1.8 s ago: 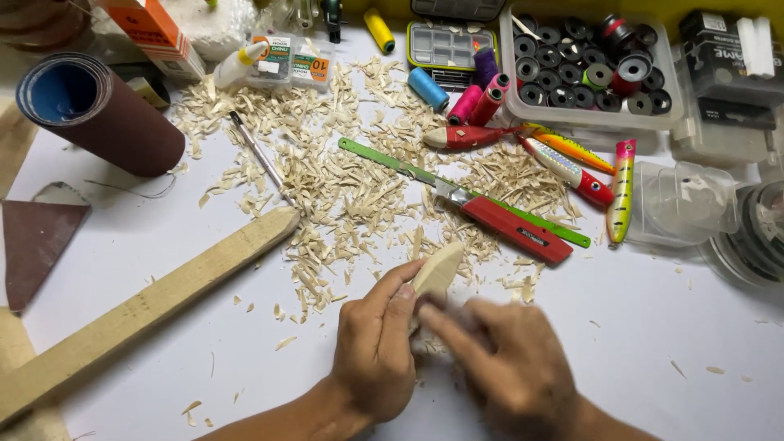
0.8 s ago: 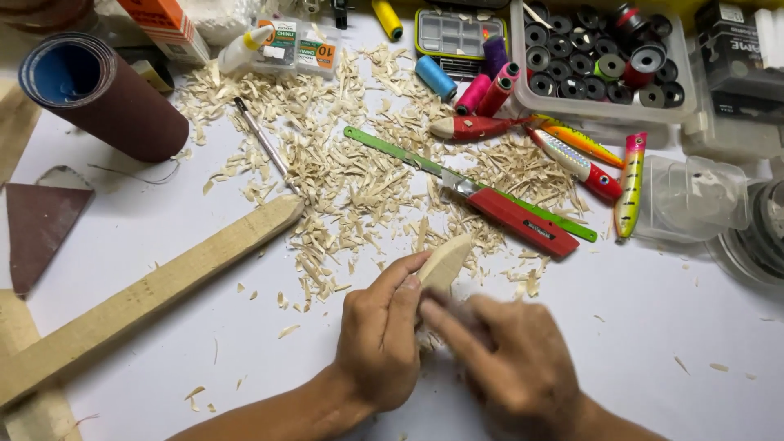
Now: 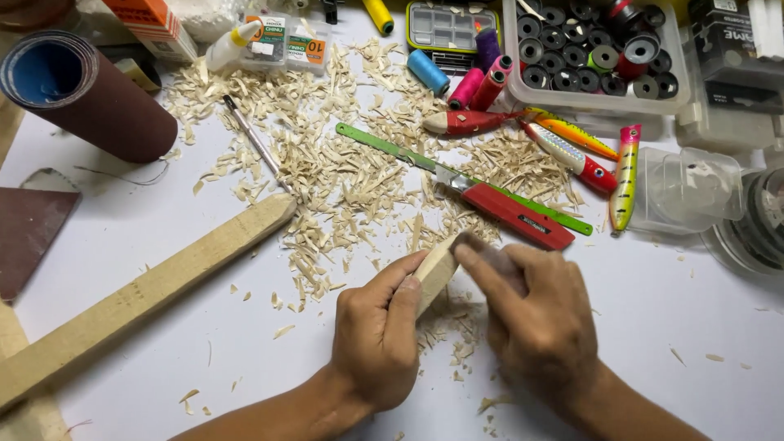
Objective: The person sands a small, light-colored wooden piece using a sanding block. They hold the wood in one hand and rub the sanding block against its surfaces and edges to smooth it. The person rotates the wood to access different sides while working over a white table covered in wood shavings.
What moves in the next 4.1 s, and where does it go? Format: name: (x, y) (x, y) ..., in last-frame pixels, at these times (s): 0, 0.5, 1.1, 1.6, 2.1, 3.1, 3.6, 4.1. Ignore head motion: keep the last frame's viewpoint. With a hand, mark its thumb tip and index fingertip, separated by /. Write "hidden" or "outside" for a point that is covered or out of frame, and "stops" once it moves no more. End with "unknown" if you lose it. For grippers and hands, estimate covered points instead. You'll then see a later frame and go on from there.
maroon sanding block: (494, 262) (492, 266) (494, 267) (490, 275) (491, 269) (481, 294) (485, 294) (473, 305)
right hand: (494, 279)/(467, 249) (490, 285)/(461, 257) (489, 284)/(466, 252) (471, 302)/(460, 263) (491, 287)/(460, 260) (464, 308)/(449, 278) (468, 308)/(456, 278) (462, 324)/(444, 295)

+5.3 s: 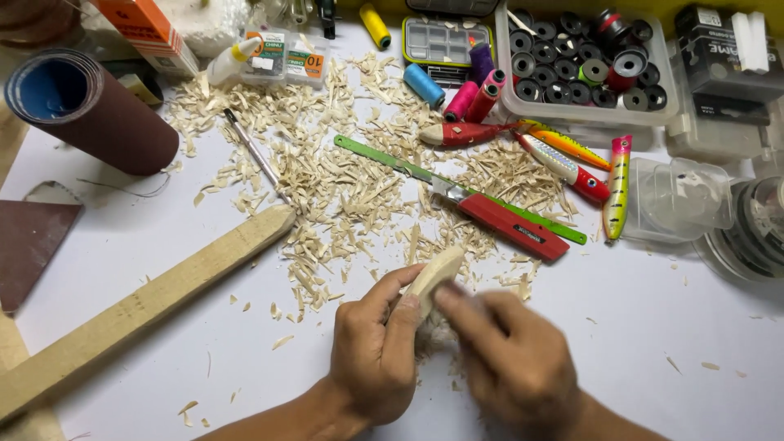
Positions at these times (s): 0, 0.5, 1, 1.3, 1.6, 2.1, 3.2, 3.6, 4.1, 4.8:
maroon sanding block: (473, 306) (473, 307) (467, 308) (467, 314) (473, 298) (471, 298) (480, 276) (474, 273) (468, 273) (466, 284)
right hand: (463, 326)/(445, 296) (464, 326)/(444, 296) (463, 331)/(439, 301) (465, 324)/(445, 297) (464, 323)/(446, 292) (463, 320)/(444, 294) (471, 300)/(459, 270) (471, 301)/(457, 272) (467, 304)/(455, 274) (464, 310)/(454, 282)

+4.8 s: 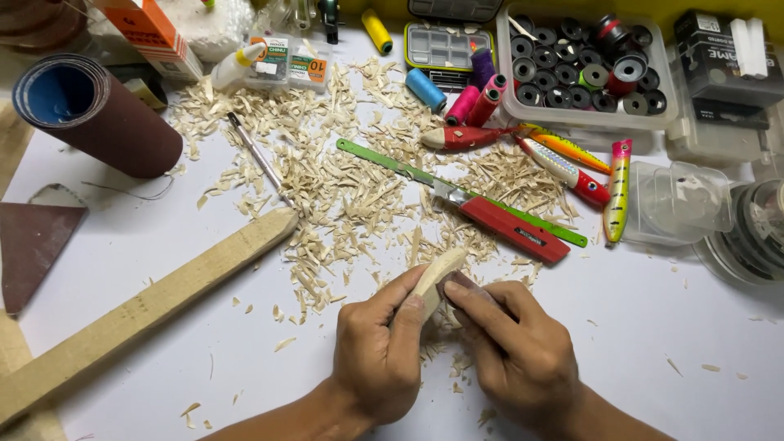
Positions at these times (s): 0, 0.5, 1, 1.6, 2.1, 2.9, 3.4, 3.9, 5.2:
small carved wooden piece: (432, 279) (424, 269) (442, 247) (467, 230) (475, 216) (468, 221) (483, 226) (478, 216) (467, 217)
maroon sanding block: (468, 287) (470, 266) (512, 258) (480, 258) (491, 237) (486, 238) (491, 256) (490, 262) (501, 202)
left hand: (415, 298)/(433, 266) (438, 278)/(451, 252) (427, 274)/(402, 318) (420, 252)/(403, 278) (435, 236)/(416, 265) (438, 234)/(413, 269) (438, 243)/(410, 280) (427, 235)/(411, 269) (436, 215)/(415, 252)
right hand: (465, 313)/(456, 285) (469, 303)/(455, 265) (497, 331)/(482, 253) (482, 312)/(463, 255) (501, 286)/(480, 238) (492, 286)/(482, 240) (493, 307)/(471, 265) (481, 311)/(459, 272) (509, 250)/(494, 215)

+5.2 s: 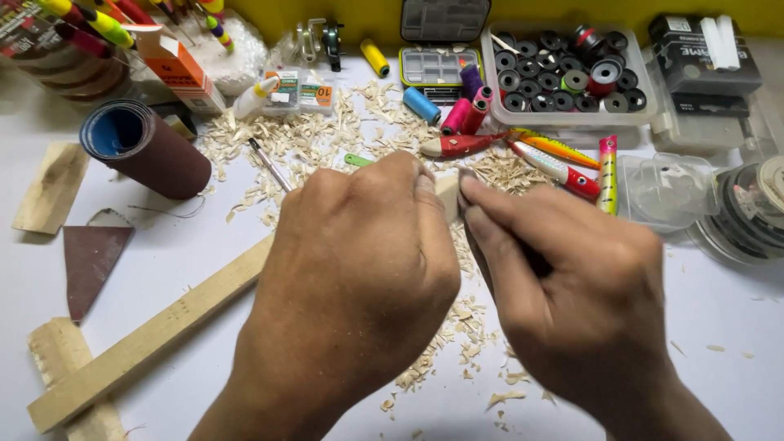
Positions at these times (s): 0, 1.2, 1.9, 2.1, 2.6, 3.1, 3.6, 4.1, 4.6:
small carved wooden piece: (446, 195) (449, 182) (454, 182) (455, 191) (451, 182) (456, 183) (457, 185) (457, 179) (448, 214)
maroon sanding block: (468, 179) (460, 199) (464, 190) (477, 175) (469, 185) (459, 209) (466, 227) (464, 213) (456, 255)
left hand: (419, 193)/(407, 228) (418, 185)/(404, 225) (428, 189)/(420, 221) (428, 197)/(417, 219) (429, 191)/(410, 219) (421, 189)/(406, 222) (418, 183)/(404, 231) (419, 177)/(407, 219) (432, 187)/(400, 215)
right hand: (477, 215)/(465, 190) (472, 241)/(459, 202) (477, 230)/(462, 198) (491, 205)/(475, 183) (482, 222)/(464, 191) (465, 254)/(444, 219) (451, 271)/(434, 245) (466, 257)/(442, 226) (452, 243)/(480, 259)

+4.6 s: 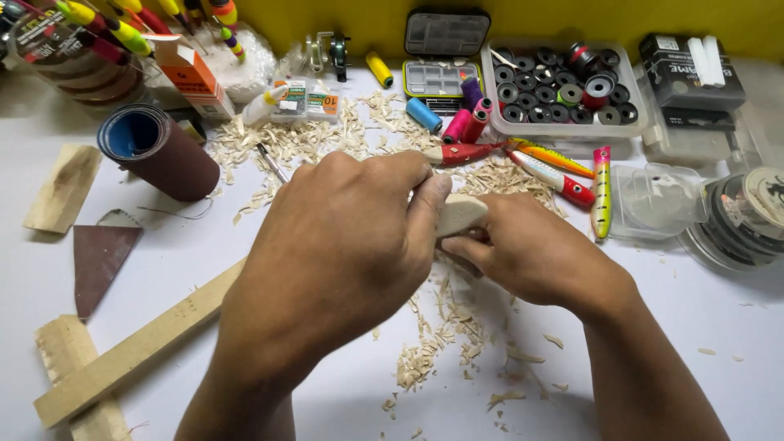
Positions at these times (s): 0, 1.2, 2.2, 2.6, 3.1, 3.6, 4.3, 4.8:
small carved wooden piece: (453, 214) (442, 267) (460, 202) (456, 191) (423, 209) (428, 207) (462, 195) (488, 191)
left hand: (439, 189)/(408, 216) (459, 189)/(427, 213) (440, 98)/(374, 179) (433, 88)/(355, 172) (389, 141)/(380, 163) (381, 136)/(371, 156) (462, 104)/(389, 186) (480, 156)/(391, 221)
right hand: (454, 246)/(480, 262) (436, 241)/(442, 249) (478, 241)/(495, 181) (491, 236)/(504, 233) (470, 272)/(483, 277) (466, 263)/(467, 201) (489, 219)/(484, 167) (510, 223)/(505, 160)

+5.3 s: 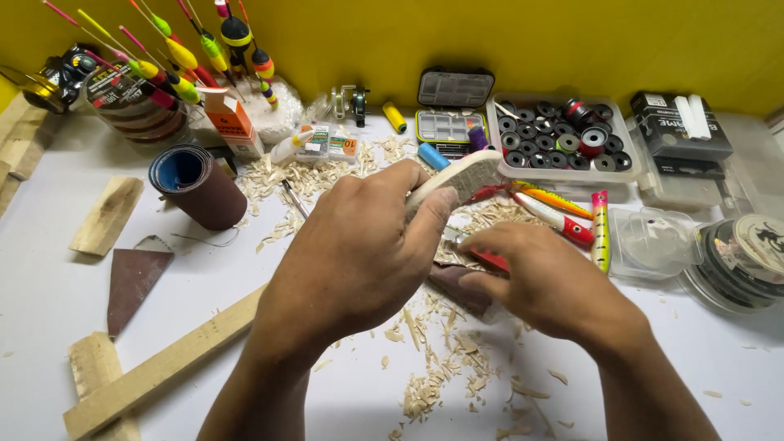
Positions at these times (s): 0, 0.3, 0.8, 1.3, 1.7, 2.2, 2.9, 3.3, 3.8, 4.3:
small carved wooden piece: (456, 183) (457, 181) (436, 181) (464, 178) (477, 186) (476, 192) (473, 193) (476, 185) (475, 191) (477, 203)
maroon sanding block: (458, 287) (444, 276) (521, 223) (511, 208) (531, 180) (529, 186) (523, 187) (501, 224) (501, 216) (512, 206)
left hand: (445, 193)/(412, 232) (448, 197)/(419, 226) (438, 189)/(410, 225) (476, 203)/(457, 210) (462, 184)/(451, 232) (458, 190)/(451, 239) (456, 192)/(442, 244) (452, 194)/(439, 246) (455, 198)/(437, 251) (461, 203)/(436, 257)
right hand: (465, 285)/(463, 254) (442, 291)/(458, 285) (521, 225)/(502, 175) (483, 234)/(479, 188) (507, 207)/(506, 158) (506, 215)/(505, 166) (503, 222)/(504, 169) (479, 263)/(473, 211) (487, 255)/(484, 203) (496, 242)/(493, 193)

